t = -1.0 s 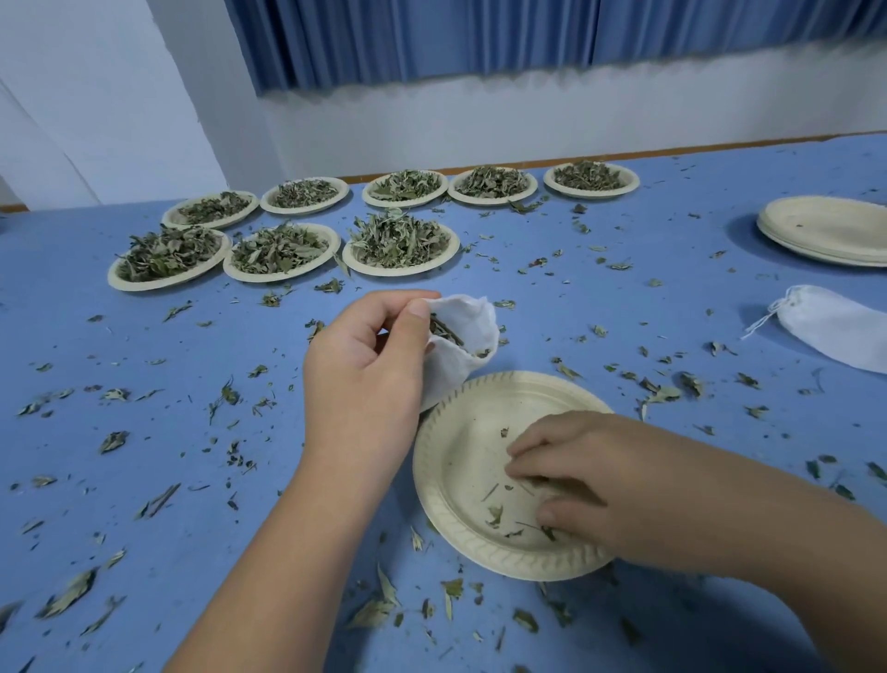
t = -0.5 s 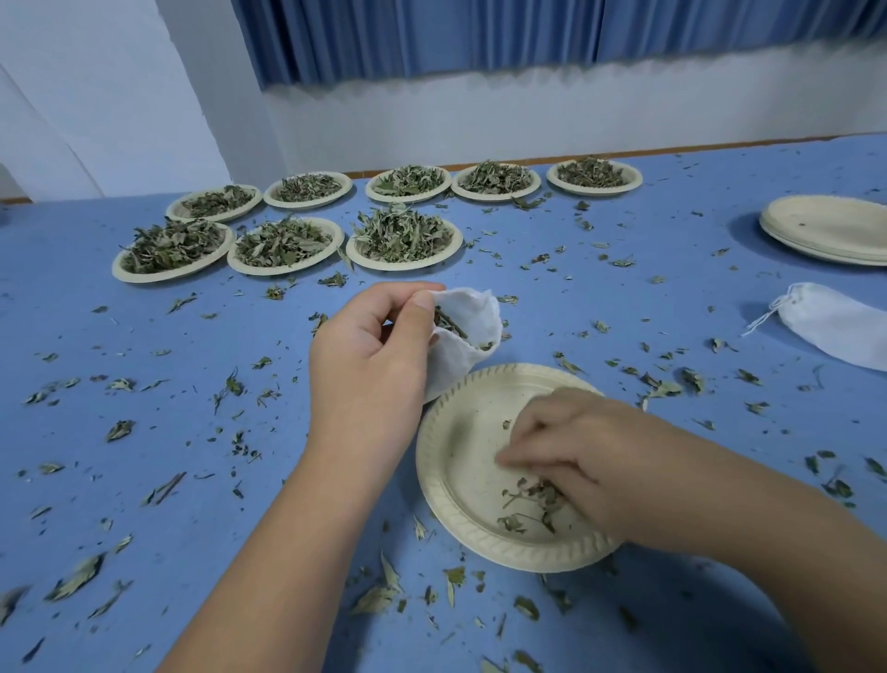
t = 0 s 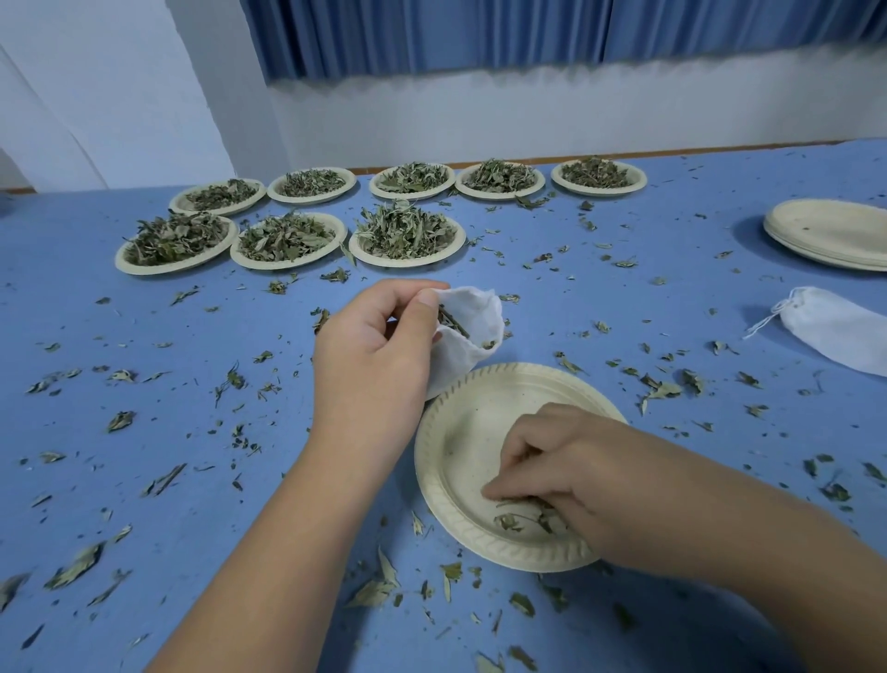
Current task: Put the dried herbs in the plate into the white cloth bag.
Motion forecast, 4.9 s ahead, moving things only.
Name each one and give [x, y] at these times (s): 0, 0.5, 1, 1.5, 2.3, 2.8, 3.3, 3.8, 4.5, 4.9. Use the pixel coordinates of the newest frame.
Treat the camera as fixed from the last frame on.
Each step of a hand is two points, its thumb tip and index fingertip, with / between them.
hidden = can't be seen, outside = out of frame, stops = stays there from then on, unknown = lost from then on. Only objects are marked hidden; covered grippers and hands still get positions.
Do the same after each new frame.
white cloth bag: [459, 340] [459, 340] [457, 339] [463, 341] [472, 345] [462, 349] [463, 338] [468, 325] [543, 298] outside
pinch of dried herbs: [531, 515] [542, 505] [528, 499] [504, 522] [490, 319] hidden hidden hidden hidden hidden
left hand: [426, 290]/[453, 292] [425, 289]/[455, 290] [424, 290]/[452, 291] [428, 292]/[457, 293] [445, 296]/[472, 296] [445, 294]/[479, 293] [429, 288]/[466, 286] [440, 292]/[478, 294] [504, 252]/[546, 245] outside
right hand: [544, 482]/[470, 495] [544, 488]/[517, 433] [512, 506]/[496, 480] [513, 491]/[506, 508] [497, 324]/[490, 327] [456, 321]/[459, 327] [444, 329]/[449, 328] [460, 339]/[457, 330] [552, 332]/[531, 278] [882, 268]/outside

